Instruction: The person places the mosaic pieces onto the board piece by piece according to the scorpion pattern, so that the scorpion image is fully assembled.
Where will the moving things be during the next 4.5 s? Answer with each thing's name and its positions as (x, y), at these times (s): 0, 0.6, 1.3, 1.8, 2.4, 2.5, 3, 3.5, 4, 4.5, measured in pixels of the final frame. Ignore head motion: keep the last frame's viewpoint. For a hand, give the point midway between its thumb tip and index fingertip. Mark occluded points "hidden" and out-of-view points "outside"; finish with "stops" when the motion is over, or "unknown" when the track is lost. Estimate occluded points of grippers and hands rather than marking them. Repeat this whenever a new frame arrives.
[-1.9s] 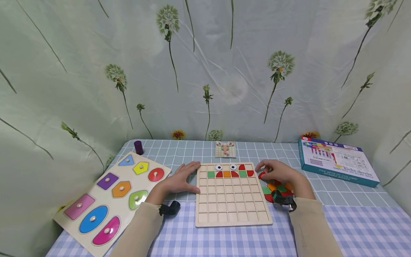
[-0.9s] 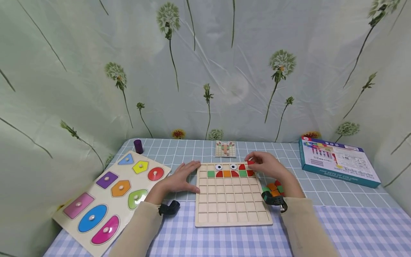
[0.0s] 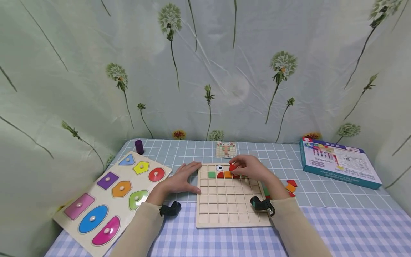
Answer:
red quarter-circle tile: (232, 168) (220, 165) (212, 166) stops
right hand: (229, 169) (216, 167) (210, 165) (208, 166) (207, 167) (207, 167) (209, 165) (217, 159) (231, 164) (246, 169)

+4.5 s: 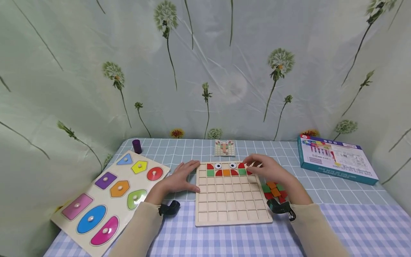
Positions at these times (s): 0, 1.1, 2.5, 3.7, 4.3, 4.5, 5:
red quarter-circle tile: (277, 181) (277, 181) (269, 173) (246, 169) (228, 170) (222, 169) (210, 169)
right hand: (244, 167) (273, 180) (266, 172) (240, 167) (223, 168) (218, 168) (207, 168)

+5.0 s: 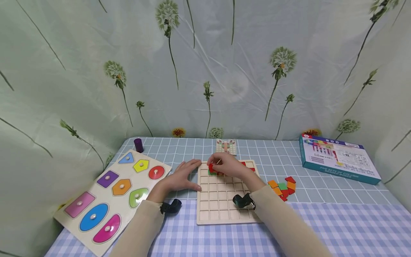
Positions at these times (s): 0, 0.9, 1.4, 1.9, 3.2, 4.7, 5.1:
red quarter-circle tile: (211, 168) (205, 171) stops
right hand: (208, 167) (203, 168) (201, 172) (202, 170) (238, 163) (263, 187) (264, 187)

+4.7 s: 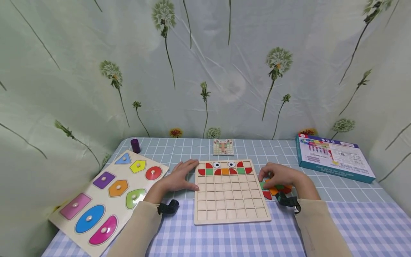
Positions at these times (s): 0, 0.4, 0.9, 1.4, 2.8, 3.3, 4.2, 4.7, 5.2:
green square tile: (263, 184) (262, 184) (260, 175) (256, 165) (225, 171) (220, 175) (218, 178) stops
right hand: (260, 186) (261, 186) (258, 176) (254, 164) (223, 172) (218, 177) (217, 180) (219, 181) (224, 176)

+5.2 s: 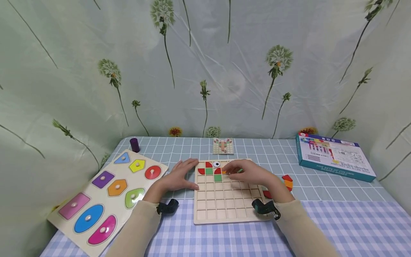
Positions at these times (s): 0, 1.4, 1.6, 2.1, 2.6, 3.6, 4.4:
green square tile: (280, 184) (280, 184) (280, 184) (280, 184) (280, 184) (277, 178) (268, 169)
right hand: (224, 176) (258, 170) (262, 172) (273, 174) (277, 182) (276, 180) (267, 169)

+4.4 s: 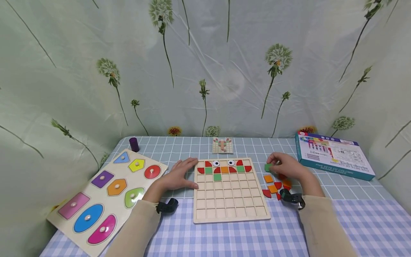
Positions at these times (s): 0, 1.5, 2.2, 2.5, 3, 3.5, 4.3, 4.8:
green square tile: (268, 168) (237, 172) (233, 176) stops
right hand: (267, 168) (236, 174) (233, 177) (233, 177) (233, 178) (232, 177) (248, 177) (260, 176)

